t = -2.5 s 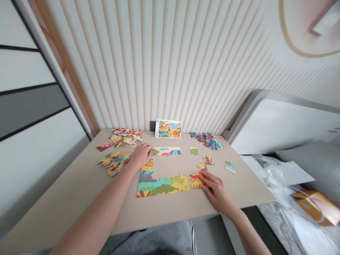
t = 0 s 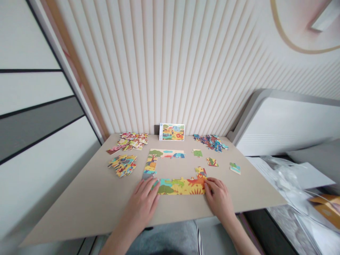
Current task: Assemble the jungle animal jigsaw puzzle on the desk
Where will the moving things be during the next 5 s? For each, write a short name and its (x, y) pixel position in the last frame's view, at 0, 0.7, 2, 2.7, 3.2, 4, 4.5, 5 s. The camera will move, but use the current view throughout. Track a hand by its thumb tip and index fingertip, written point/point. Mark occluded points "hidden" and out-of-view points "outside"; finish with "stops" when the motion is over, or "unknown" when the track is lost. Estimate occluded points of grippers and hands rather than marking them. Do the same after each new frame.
left hand: (158, 196)/(163, 184) (146, 193)/(150, 184) (159, 165)/(163, 159) (155, 166)/(161, 161) stops
right hand: (207, 185)/(204, 184) (206, 184)/(203, 180) (182, 159)/(180, 158) (197, 158)/(196, 153) (197, 158)/(197, 156) (210, 162)/(214, 160) stops

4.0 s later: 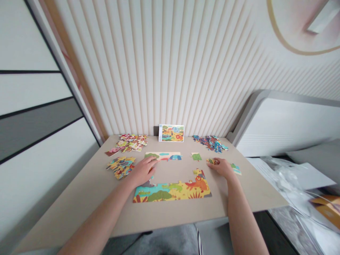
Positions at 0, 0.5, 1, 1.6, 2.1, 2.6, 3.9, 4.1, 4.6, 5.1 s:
tree trunk puzzle piece: (213, 161) (213, 162) (213, 162) (208, 158) (207, 157) (203, 161) (197, 164) stops
right hand: (209, 163)/(213, 162) (207, 162)/(214, 162) (207, 162)/(214, 163) (211, 154)/(210, 154) (207, 158)/(208, 151) (205, 157)/(204, 156) (201, 160)/(201, 157) (200, 161)/(199, 158) (198, 163)/(197, 160) (198, 164)/(197, 160)

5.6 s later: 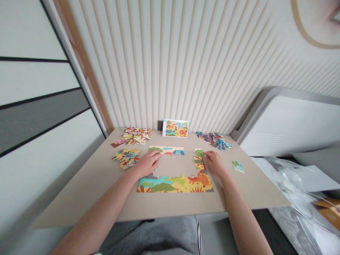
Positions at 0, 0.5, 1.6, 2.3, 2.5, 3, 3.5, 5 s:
blue and green edge puzzle piece: (238, 166) (238, 166) (238, 166) (238, 166) (238, 166) (238, 166) (238, 166) (215, 148)
right hand: (207, 157)/(202, 154) (203, 155)/(200, 154) (199, 155)/(195, 153) (197, 155)/(194, 152) (198, 155)/(195, 152) (198, 155)/(195, 151) (197, 156)/(195, 152) (212, 151)/(212, 146)

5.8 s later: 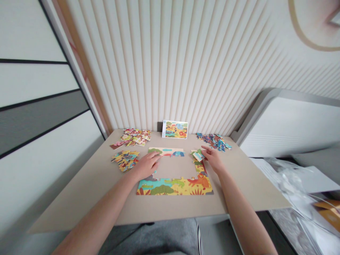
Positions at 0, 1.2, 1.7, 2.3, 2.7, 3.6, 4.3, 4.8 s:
blue and green edge puzzle piece: (199, 155) (188, 154) (188, 152) (193, 150) (189, 152) stops
right hand: (201, 151)/(201, 147) (191, 153)/(189, 148) (189, 156)/(188, 147) (195, 150)/(194, 150) (191, 152)/(192, 150) (188, 153)/(187, 153) (194, 159)/(194, 151) (195, 158)/(194, 150)

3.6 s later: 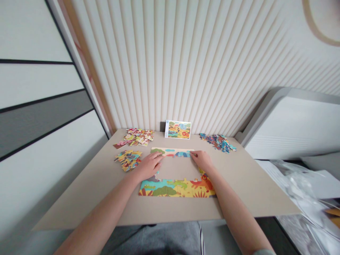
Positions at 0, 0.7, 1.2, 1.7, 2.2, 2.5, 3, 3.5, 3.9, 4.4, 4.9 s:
left hand: (161, 163)/(166, 156) (161, 163)/(166, 157) (163, 162)/(168, 156) (190, 160)/(192, 154) (191, 163)/(192, 156) (192, 164)/(194, 157) (192, 164)/(195, 156) unknown
right hand: (191, 154)/(190, 153) (197, 159)/(197, 151) (198, 159)/(198, 151) (198, 159)/(198, 151) (198, 159)/(196, 152) (199, 159)/(197, 151) (199, 159)/(198, 150) (197, 158)/(195, 153) (196, 158)/(194, 154) (198, 156)/(196, 151) (199, 160)/(201, 152)

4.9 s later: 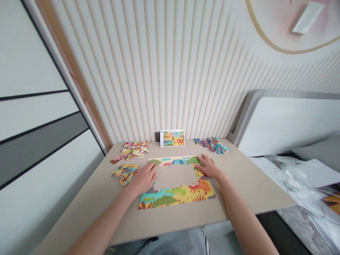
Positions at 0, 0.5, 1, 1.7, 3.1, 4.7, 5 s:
bunch of yellow puzzle pieces: hidden hidden hidden hidden (130, 172) (162, 167) (159, 166)
yellow and orange puzzle piece: hidden hidden hidden hidden hidden (170, 165) (175, 156)
left hand: (157, 173)/(159, 167) (163, 185)/(163, 169) (163, 180)/(162, 167) (148, 200)/(149, 183) (130, 170)/(132, 166) (161, 172)/(162, 160) (158, 168)/(156, 158)
right hand: (195, 165)/(197, 157) (190, 166)/(189, 158) (191, 161)/(188, 157) (205, 185)/(201, 173) (214, 191)/(211, 186) unknown

